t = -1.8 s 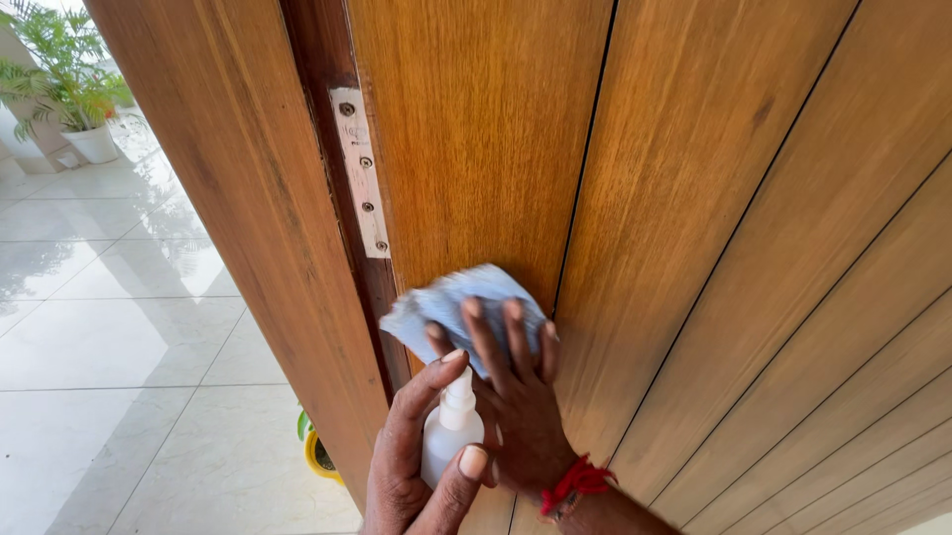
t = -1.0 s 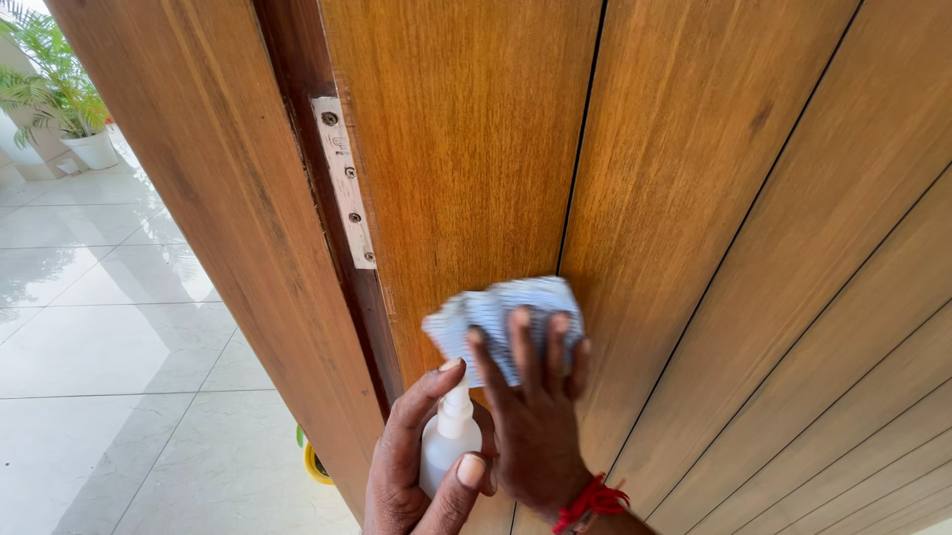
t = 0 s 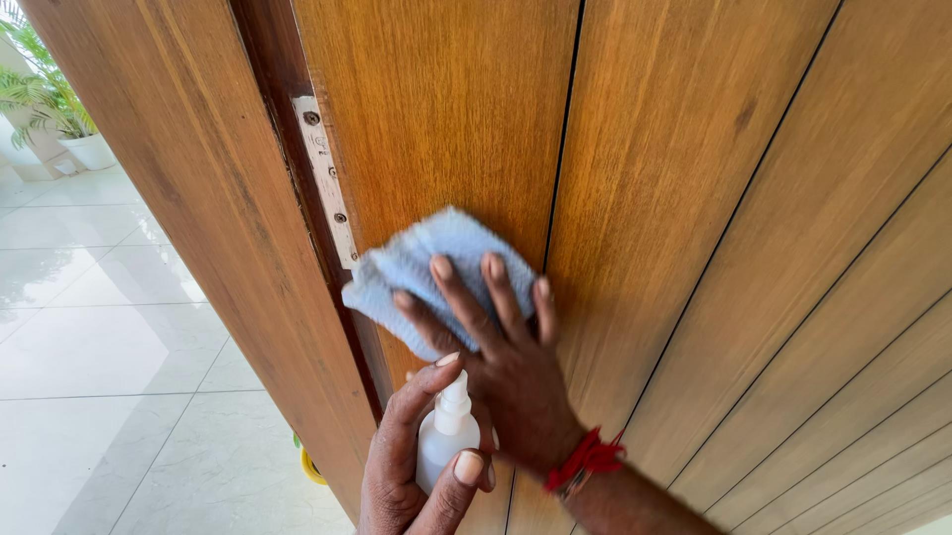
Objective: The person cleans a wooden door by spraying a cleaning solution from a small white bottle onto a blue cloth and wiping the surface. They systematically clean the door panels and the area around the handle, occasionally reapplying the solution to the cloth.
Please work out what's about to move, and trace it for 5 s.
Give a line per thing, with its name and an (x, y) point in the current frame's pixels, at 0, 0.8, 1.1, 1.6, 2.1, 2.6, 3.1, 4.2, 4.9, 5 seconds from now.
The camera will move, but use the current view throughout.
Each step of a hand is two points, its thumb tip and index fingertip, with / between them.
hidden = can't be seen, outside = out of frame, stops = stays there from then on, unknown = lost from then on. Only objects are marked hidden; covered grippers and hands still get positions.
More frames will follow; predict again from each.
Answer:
blue patterned cloth: (440, 279) (462, 299) (590, 161) (459, 312) (668, 202) (446, 258) (594, 295) (457, 294) (542, 317) (502, 308)
right hand: (412, 376)/(409, 298) (435, 388)/(439, 312) (513, 273)/(563, 176) (428, 409)/(432, 328) (560, 290)/(636, 207) (420, 355)/(422, 274) (514, 369)/(573, 290) (430, 392)/(436, 311) (476, 394)/(518, 319) (460, 391)/(477, 316)

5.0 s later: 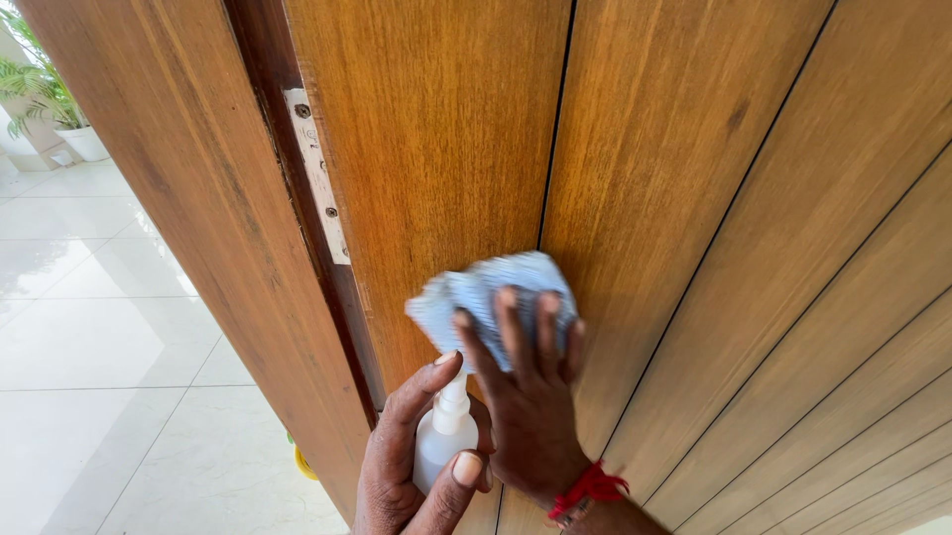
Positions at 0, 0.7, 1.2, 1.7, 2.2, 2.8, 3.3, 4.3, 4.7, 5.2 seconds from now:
blue patterned cloth: (494, 306) (598, 314) (641, 157) (521, 316) (740, 187) (625, 158) (626, 302) (567, 305) (806, 146) (523, 278)
small white spray bottle: (446, 437) (460, 432) (458, 437) (464, 440) (465, 437) (492, 430) (503, 430) (513, 446) (506, 450) (502, 449)
left hand: (474, 454)/(447, 365) (490, 447)/(462, 363) (486, 452)/(458, 366) (493, 455)/(467, 370) (494, 449)/(466, 366) (518, 444)/(493, 363) (532, 443)/(505, 362) (543, 463)/(510, 374) (536, 464)/(502, 379) (532, 468)/(501, 378)
right hand: (451, 388)/(469, 314) (515, 381)/(573, 308) (550, 260)/(620, 166) (475, 398)/(495, 321) (618, 261)/(718, 187) (549, 268)/(600, 174) (548, 374)/(600, 298) (525, 385)/(545, 307) (669, 233)/(767, 148) (496, 371)/(500, 290)

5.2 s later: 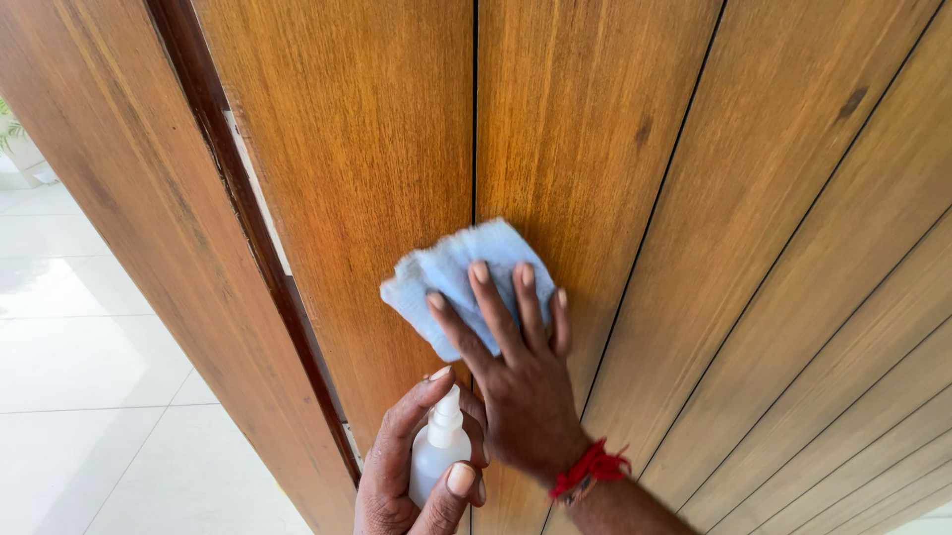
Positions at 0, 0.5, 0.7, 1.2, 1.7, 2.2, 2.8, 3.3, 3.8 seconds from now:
blue patterned cloth: (469, 285) (671, 257) (533, 324) (636, 152) (428, 294) (403, 239) (404, 220) (420, 231) (418, 233)
small white spray bottle: (440, 450) (436, 448) (433, 445) (413, 446) (394, 447) (380, 381) (407, 327) (436, 330) (529, 378)
left hand: (467, 468)/(443, 382) (464, 458)/(441, 378) (461, 461)/(439, 377) (441, 461)/(420, 377) (423, 462)/(397, 378) (413, 394)/(407, 327) (429, 338)/(414, 262) (460, 336)/(447, 293) (490, 329)/(441, 246)
right hand: (443, 375)/(445, 297) (575, 320)/(655, 253) (466, 398)/(513, 322) (534, 236)/(612, 153) (406, 381)/(398, 310) (403, 352)/(429, 252) (420, 372)/(425, 266) (442, 388)/(462, 311) (528, 415)/(569, 319)

